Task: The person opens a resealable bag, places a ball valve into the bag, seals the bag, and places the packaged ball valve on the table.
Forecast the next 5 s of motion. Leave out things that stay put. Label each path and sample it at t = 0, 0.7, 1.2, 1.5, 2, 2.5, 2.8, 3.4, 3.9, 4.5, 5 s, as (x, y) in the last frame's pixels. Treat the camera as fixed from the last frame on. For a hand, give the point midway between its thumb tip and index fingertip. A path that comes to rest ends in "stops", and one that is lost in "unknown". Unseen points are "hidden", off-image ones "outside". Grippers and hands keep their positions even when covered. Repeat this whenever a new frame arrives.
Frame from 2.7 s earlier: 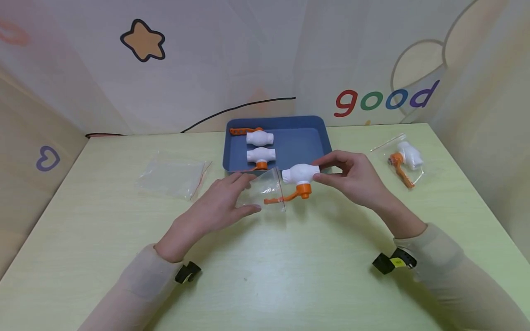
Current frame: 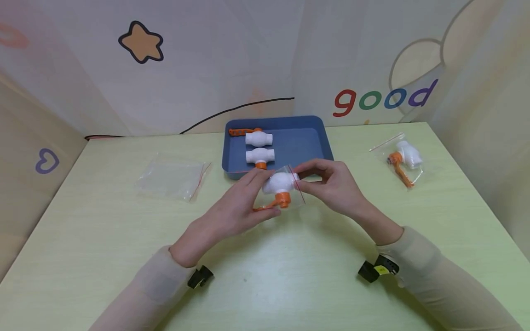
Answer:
white ball valve with orange handle: (282, 185) (279, 189) (276, 188) (274, 187) (268, 180) (268, 181) (269, 182) (272, 184) (274, 189) (280, 192) (283, 195)
clear resealable bag: (277, 188) (276, 191) (275, 191) (273, 190) (269, 185) (270, 186) (272, 187) (275, 191) (279, 193) (285, 193) (287, 194)
left hand: (280, 191) (283, 194) (283, 192) (279, 190) (275, 182) (276, 180) (278, 180) (270, 171) (264, 167) (266, 175) (267, 180)

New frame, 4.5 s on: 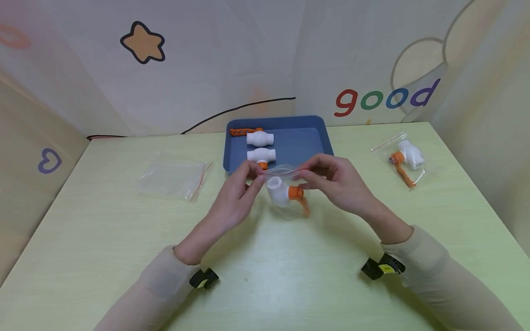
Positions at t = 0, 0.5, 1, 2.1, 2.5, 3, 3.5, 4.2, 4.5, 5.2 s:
left hand: (267, 175) (268, 180) (272, 182) (274, 181) (273, 179) (272, 180) (275, 182) (276, 182) (276, 183) (281, 186)
right hand: (300, 175) (304, 175) (307, 175) (308, 180) (303, 181) (299, 181) (299, 182) (297, 184) (292, 184) (291, 186)

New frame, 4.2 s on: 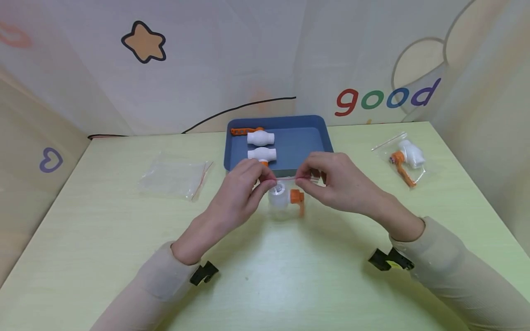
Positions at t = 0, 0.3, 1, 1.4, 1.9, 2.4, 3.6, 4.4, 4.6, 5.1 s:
right hand: (297, 183) (293, 184) (292, 185) (290, 186) (287, 188) (298, 186) (299, 178) (290, 192) stops

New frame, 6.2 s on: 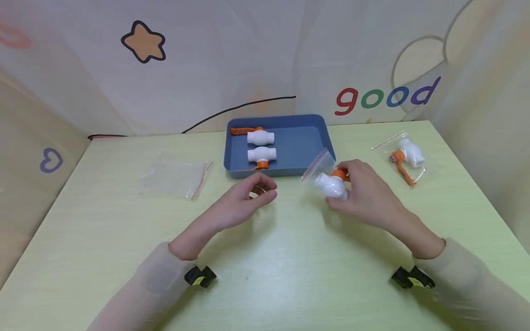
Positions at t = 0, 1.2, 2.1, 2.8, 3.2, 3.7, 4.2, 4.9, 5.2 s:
white ball valve with orange handle: (333, 184) (376, 166) (376, 162) stops
clear resealable bag: (330, 178) (374, 162) (376, 160) (375, 159) (384, 161) stops
left hand: (278, 190) (275, 197) (271, 195) (252, 185) (242, 179) (229, 169) (209, 175) (198, 181) (203, 181)
right hand: (331, 183) (374, 171) (375, 165) (370, 161) (361, 165) (347, 180) (343, 189) (340, 195) (339, 195)

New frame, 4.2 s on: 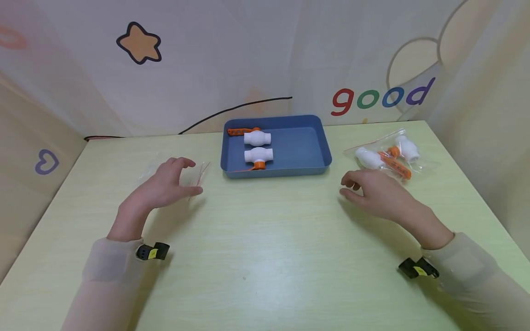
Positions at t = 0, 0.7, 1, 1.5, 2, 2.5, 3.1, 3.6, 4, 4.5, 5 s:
clear resealable bag: (174, 177) (178, 178) (178, 179) (178, 179) (181, 180) (187, 184) (202, 187) (222, 190) (243, 194) (259, 201) (266, 203)
left hand: (206, 176) (195, 182) (200, 181) (202, 179) (204, 179) (210, 182) (224, 187) (242, 191) (260, 196) (277, 202) (284, 204)
right hand: (339, 189) (337, 195) (335, 195) (333, 196) (332, 196) (328, 196) (322, 194) (311, 194) (300, 200) (289, 204) (288, 203)

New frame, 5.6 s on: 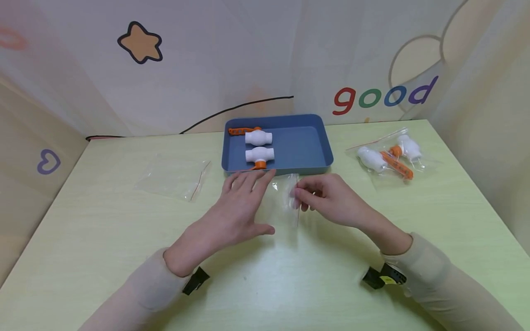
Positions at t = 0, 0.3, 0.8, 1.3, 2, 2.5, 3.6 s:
left hand: (277, 200) (274, 198) (271, 197) (272, 196) (267, 196) (267, 195) (262, 194)
right hand: (293, 195) (295, 192) (294, 193) (287, 193) (289, 193) (288, 193) (297, 174)

